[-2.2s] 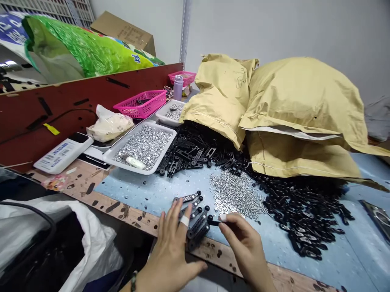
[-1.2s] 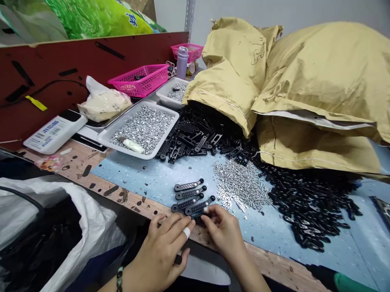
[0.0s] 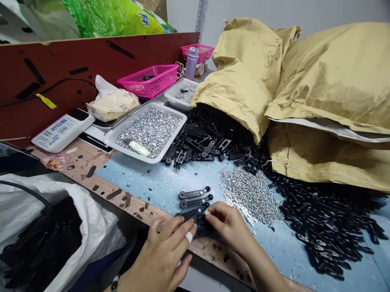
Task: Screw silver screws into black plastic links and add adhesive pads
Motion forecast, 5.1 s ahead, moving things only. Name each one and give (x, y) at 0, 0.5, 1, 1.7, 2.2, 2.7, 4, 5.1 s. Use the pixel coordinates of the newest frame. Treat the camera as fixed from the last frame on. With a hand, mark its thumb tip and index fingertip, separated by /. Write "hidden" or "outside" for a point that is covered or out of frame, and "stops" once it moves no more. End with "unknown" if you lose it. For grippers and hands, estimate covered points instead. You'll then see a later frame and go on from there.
black plastic link: (203, 229) (203, 229) (207, 226) (205, 253) (205, 258) (209, 246) (207, 232) (207, 232)
left hand: (183, 247)/(200, 228) (188, 242)/(204, 223) (190, 241)/(203, 224) (191, 253)/(196, 251) (189, 257)/(196, 258) (171, 274)/(176, 249) unknown
right hand: (208, 215)/(207, 219) (209, 216)/(212, 216) (209, 215)/(218, 209) (215, 258)/(211, 248) (222, 239)/(213, 253) (217, 248)/(216, 242) (211, 216)/(216, 224) (204, 219)/(204, 205)

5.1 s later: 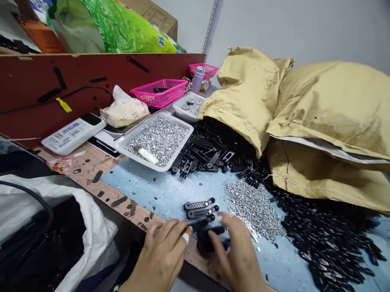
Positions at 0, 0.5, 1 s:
black plastic link: (200, 223) (202, 231) (200, 265)
black plastic link: (211, 232) (211, 232) (204, 266)
black plastic link: (213, 245) (213, 245) (202, 266)
left hand: (183, 240)/(194, 230) (188, 242)/(198, 233) (217, 255)/(214, 271)
right hand: (211, 230)/(212, 216) (232, 226)/(224, 215) (223, 236)/(213, 244)

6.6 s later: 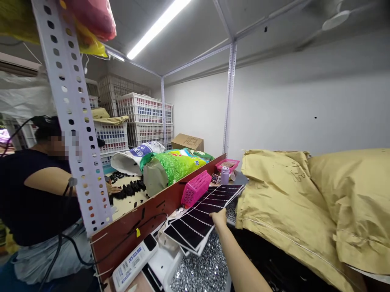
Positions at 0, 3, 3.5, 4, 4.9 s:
sheet of black adhesive pads: (204, 214) outside hidden hidden hidden

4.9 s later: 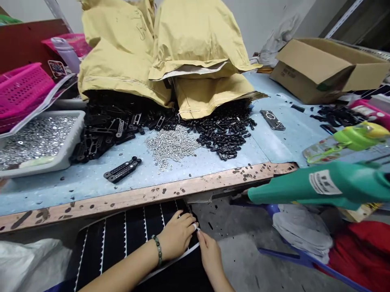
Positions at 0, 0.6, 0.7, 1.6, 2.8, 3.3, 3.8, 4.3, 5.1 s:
sheet of black adhesive pads: (135, 247) (136, 245) (136, 245) (135, 247) hidden hidden hidden (55, 247) (55, 247)
black adhesive pad: hidden hidden hidden hidden hidden hidden (152, 179) (125, 177) (127, 176)

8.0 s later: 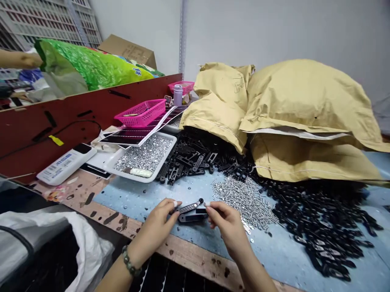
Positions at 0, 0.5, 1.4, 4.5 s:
black adhesive pad: (201, 211) (183, 208) (188, 212) hidden
left hand: (179, 209)/(184, 204) (178, 210)/(184, 211) (183, 212)/(185, 213) unknown
right hand: (207, 207)/(206, 210) (188, 203)/(186, 207) (192, 205)/(189, 210) (187, 163)/(181, 157)

